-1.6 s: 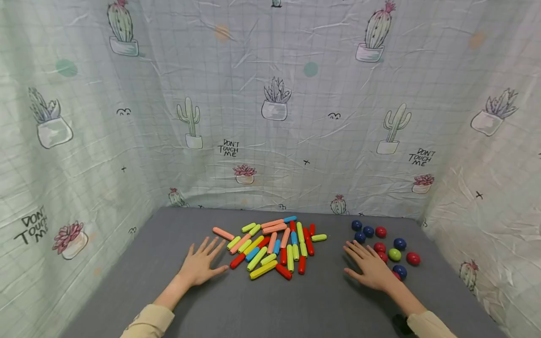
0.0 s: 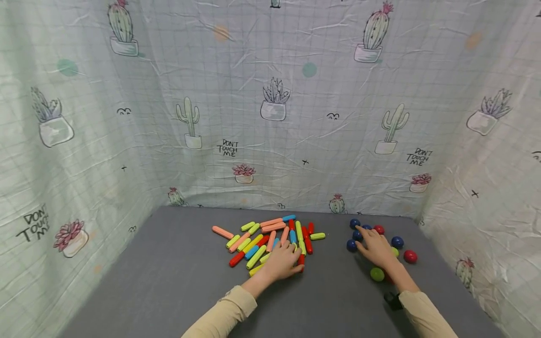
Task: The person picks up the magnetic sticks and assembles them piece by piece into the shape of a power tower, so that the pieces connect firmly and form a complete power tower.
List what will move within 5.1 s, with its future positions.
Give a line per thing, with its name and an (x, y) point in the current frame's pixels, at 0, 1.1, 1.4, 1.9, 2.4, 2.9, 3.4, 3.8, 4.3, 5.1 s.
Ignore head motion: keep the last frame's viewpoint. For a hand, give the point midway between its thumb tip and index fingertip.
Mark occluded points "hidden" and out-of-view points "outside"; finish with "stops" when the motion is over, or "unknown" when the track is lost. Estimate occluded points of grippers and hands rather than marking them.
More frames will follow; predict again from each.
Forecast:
short red magnetic stick: (302, 260) hidden hidden (309, 268) (316, 271) (317, 276) (319, 278) (315, 275) (316, 277) (314, 287)
dark blue magnetic ball: (352, 245) (351, 246) (350, 247) (346, 254) (330, 266) (323, 268) (326, 274) (319, 269) (318, 268) (309, 265)
short lime green magnetic stick: (317, 237) (317, 237) (317, 237) (317, 237) (317, 237) (317, 237) (317, 236) (322, 245) (332, 265) (318, 265)
left hand: (300, 261) (302, 267) (305, 268) (304, 270) (312, 272) (314, 279) (317, 285) (316, 290) (319, 292) (311, 277)
right hand: (355, 236) (349, 247) (349, 248) (343, 256) (327, 268) (321, 271) (318, 242) (319, 247) (332, 268) (316, 263)

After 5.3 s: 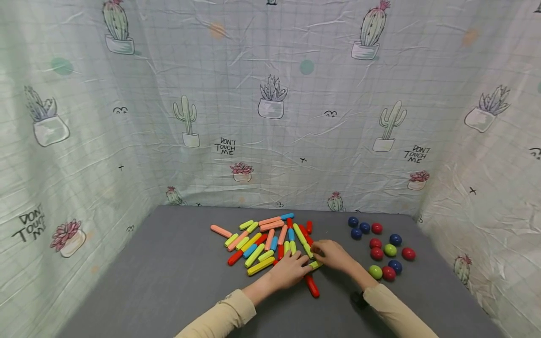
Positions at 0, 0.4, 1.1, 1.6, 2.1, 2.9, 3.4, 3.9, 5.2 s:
dark blue magnetic ball: (357, 234) (357, 234) (356, 235) (355, 241) (334, 260) (325, 263) (325, 262) (325, 264) (319, 269)
left hand: (308, 274) (305, 274) (309, 279) (310, 281) (310, 281) (309, 284) (309, 286) (313, 284) (311, 289)
right hand: (311, 257) (331, 239) (353, 237) (352, 241) (331, 261) (322, 266) (322, 265) (321, 265) (307, 247)

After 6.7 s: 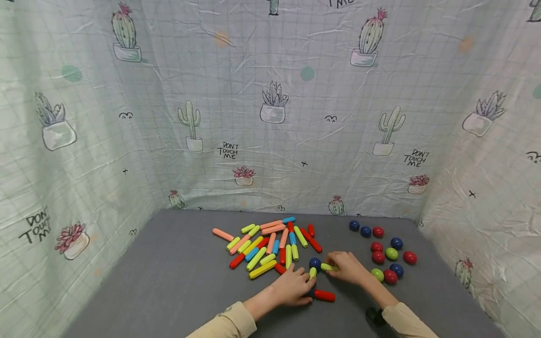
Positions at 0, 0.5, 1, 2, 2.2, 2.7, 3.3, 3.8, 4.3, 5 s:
dark blue magnetic ball: (309, 293) (311, 291) (315, 303) (317, 304) (317, 305) (316, 303) (314, 300) (314, 304) (313, 304) hidden
short lime green magnetic stick: (313, 274) (312, 275) (312, 286) (312, 285) (313, 287) hidden hidden (310, 290) (308, 290) hidden
dark blue magnetic ball: (365, 231) (365, 231) (365, 231) (365, 231) (365, 233) (364, 238) (340, 274) (334, 278) stops
left hand: (313, 292) (314, 290) (324, 285) (326, 302) (326, 305) unknown
right hand: (326, 271) (321, 272) (326, 267) (365, 232) (364, 234) (361, 239) (337, 277) (332, 281) (336, 275) (330, 280)

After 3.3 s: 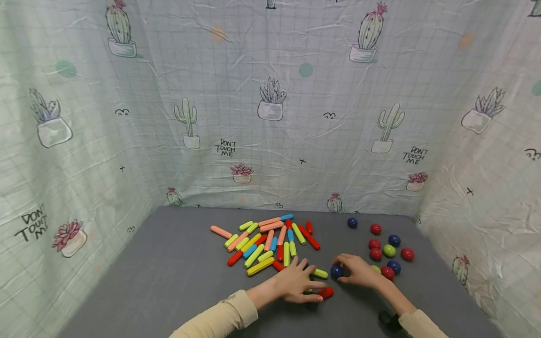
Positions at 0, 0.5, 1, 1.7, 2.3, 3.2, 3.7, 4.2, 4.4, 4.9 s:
short red magnetic stick: (325, 294) (324, 294) (323, 292) (324, 289) (322, 283) (313, 287) stops
short lime green magnetic stick: hidden (307, 287) (305, 287) hidden hidden (304, 271) stops
dark blue magnetic ball: (336, 271) (331, 275) (328, 273) (330, 275) (332, 277) (328, 289) stops
left hand: (323, 291) (319, 273) (316, 270) (320, 293) (319, 288) (304, 290) stops
right hand: (334, 274) (329, 279) (332, 273) (327, 277) (330, 279) (320, 247) (309, 242) (315, 241) (315, 242) (310, 250)

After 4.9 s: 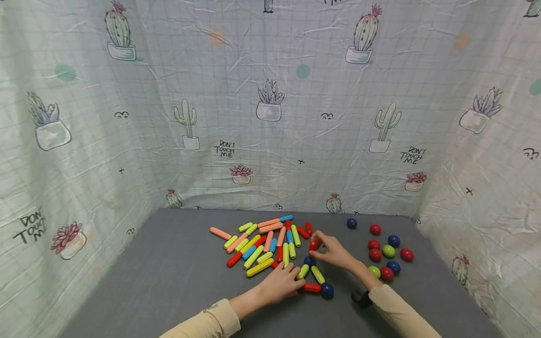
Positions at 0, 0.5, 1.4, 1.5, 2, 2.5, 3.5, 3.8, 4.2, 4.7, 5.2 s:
short red magnetic stick: (309, 228) (309, 228) (312, 229) (313, 230) (329, 251) (334, 277) stops
short red magnetic stick: (276, 265) (276, 265) (276, 265) (276, 265) (276, 265) (276, 265) (282, 270) (294, 272) stops
lime green magnetic ball: (374, 272) (374, 272) (374, 272) (374, 272) (374, 272) (374, 272) (374, 272) (374, 272) (374, 272) (373, 271) (363, 260)
long yellow magnetic stick: (260, 268) (260, 268) (260, 268) (260, 268) (260, 268) (260, 268) hidden hidden (265, 298) (276, 296) (275, 296)
left hand: (300, 292) (299, 290) (300, 289) (300, 289) (300, 290) (303, 290) (282, 272) (294, 276) (299, 277) stops
right hand: (309, 250) (309, 235) (312, 234) (313, 231) (326, 256) (331, 281) (330, 285) (330, 284) (331, 284) (370, 272) (357, 263)

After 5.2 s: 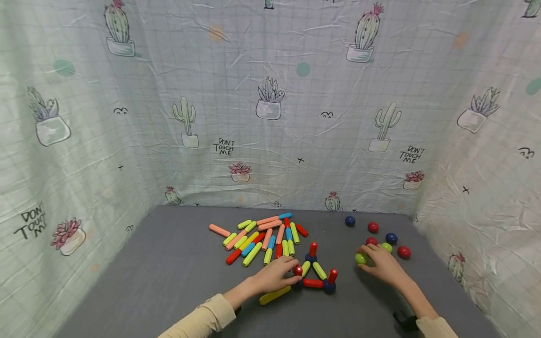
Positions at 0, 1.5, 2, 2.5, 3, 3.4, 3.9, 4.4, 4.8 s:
lime green magnetic ball: (361, 258) (316, 240) stops
red magnetic ball: hidden (379, 270) (316, 260) (302, 267) stops
dark blue magnetic ball: (392, 264) (392, 264) (392, 264) (392, 264) (394, 263) (396, 265) (352, 256) (336, 266) (336, 266)
left hand: (299, 277) (299, 278) (300, 278) (300, 277) (301, 274) (301, 275) (301, 275) (297, 276) (284, 294)
right hand: (356, 261) (371, 270) (313, 264) (302, 267) (385, 263) (393, 269) (351, 259) (334, 269) (334, 271)

